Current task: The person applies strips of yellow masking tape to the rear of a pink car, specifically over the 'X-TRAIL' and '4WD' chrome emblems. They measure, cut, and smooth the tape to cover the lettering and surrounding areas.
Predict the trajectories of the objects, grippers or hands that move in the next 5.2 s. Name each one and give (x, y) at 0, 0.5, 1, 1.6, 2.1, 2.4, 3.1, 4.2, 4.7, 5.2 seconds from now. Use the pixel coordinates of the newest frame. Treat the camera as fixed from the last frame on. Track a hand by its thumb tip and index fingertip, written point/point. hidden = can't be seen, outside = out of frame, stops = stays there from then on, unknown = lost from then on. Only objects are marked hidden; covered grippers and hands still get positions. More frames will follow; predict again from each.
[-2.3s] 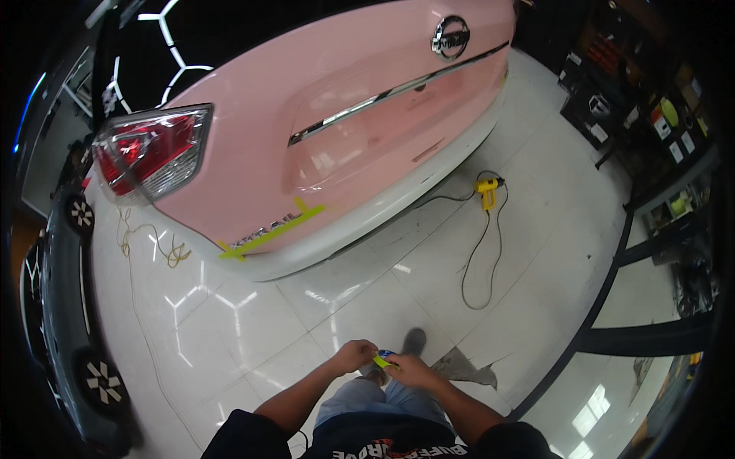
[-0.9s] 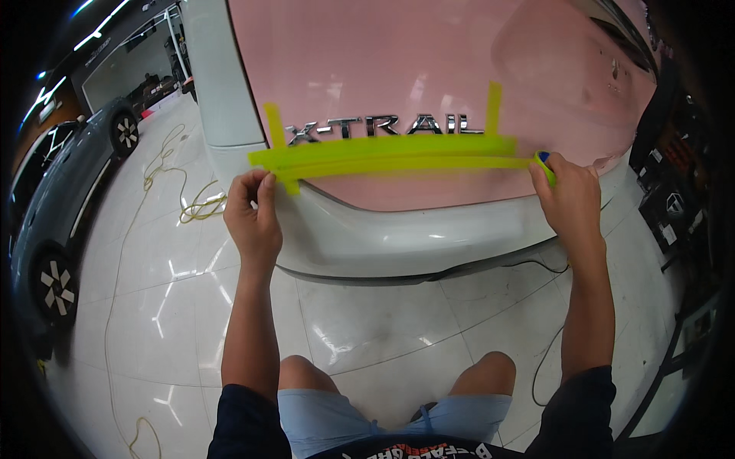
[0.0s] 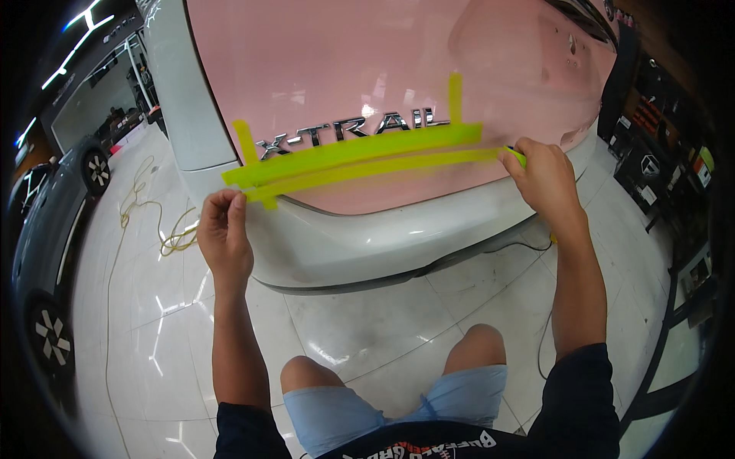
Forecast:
roll of yellow masking tape with blue core: (517, 157) (506, 145) (491, 137) (497, 153) (502, 166) (491, 143) (536, 203) (676, 337) (701, 256) (669, 150)
long strip of yellow masking tape: (373, 168) (366, 157) (369, 153) (383, 149) (386, 148) (393, 145) (379, 145) (363, 138) stops
left hand: (238, 198)/(238, 195) (234, 190)/(234, 191) (228, 189)/(214, 187) (444, 193)/(454, 143) (440, 176)/(457, 143) (431, 176)/(448, 155) (446, 178)/(470, 148) (673, 335)/(663, 332) (698, 239)/(696, 240) (665, 130)/(664, 130)
right hand: (505, 156)/(517, 162) (499, 143)/(513, 153) (497, 141)/(503, 150) (479, 133)/(495, 144) (487, 134)/(495, 149) (490, 140)/(502, 151) (537, 176)/(543, 192) (685, 343)/(678, 339) (704, 268)/(698, 273) (673, 155)/(672, 157)

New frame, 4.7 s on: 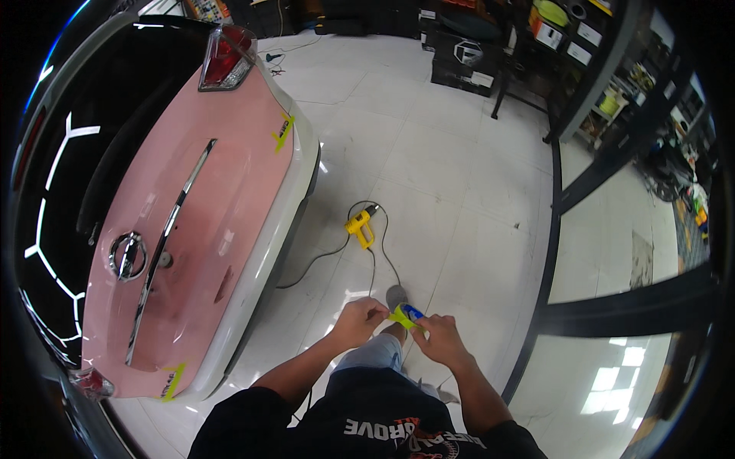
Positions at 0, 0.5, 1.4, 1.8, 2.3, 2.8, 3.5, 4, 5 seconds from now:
roll of yellow masking tape with blue core: (409, 316) (396, 125) (302, 105) (299, 109) (296, 110) (305, 109) (294, 111) (311, 107) (339, 101)
shorter strip of yellow masking tape: hidden (363, 131) (291, 127) (289, 130) (287, 132) (293, 133) (289, 130) stops
left hand: (384, 313)/(384, 312) (337, 156)/(336, 156) (268, 169)/(267, 168) (267, 170)/(265, 171) (267, 168)/(259, 169) (270, 171)/(265, 169) (265, 173)/(258, 169) (300, 135)/(293, 120) (298, 131)/(293, 117)
right hand: (413, 331)/(416, 326) (400, 133)/(405, 130) (300, 109)/(305, 107) (296, 112)/(302, 109) (295, 112)/(299, 108) (301, 112)/(305, 110) (296, 111)/(300, 110) (293, 113)/(297, 109) (335, 95)/(339, 98)

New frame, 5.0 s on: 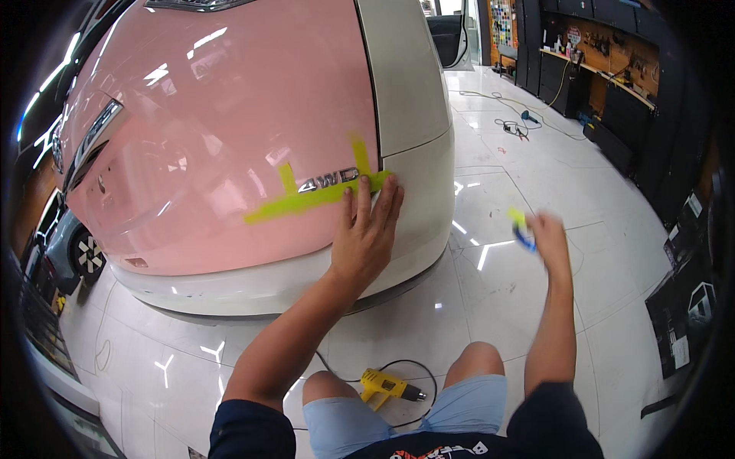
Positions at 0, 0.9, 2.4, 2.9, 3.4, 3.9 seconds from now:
roll of yellow masking tape with blue core: (524, 234) (411, 396) (410, 400) (403, 404) (447, 447) hidden
left hand: (389, 219)/(397, 185) (361, 237)/(355, 203) (344, 223)/(349, 194) (326, 231)/(327, 197) (445, 437)/(436, 423) unknown
right hand: (527, 217)/(530, 228) (412, 394)/(419, 394) (413, 400)/(422, 401) (404, 404)/(413, 405) outside/(459, 455) unknown

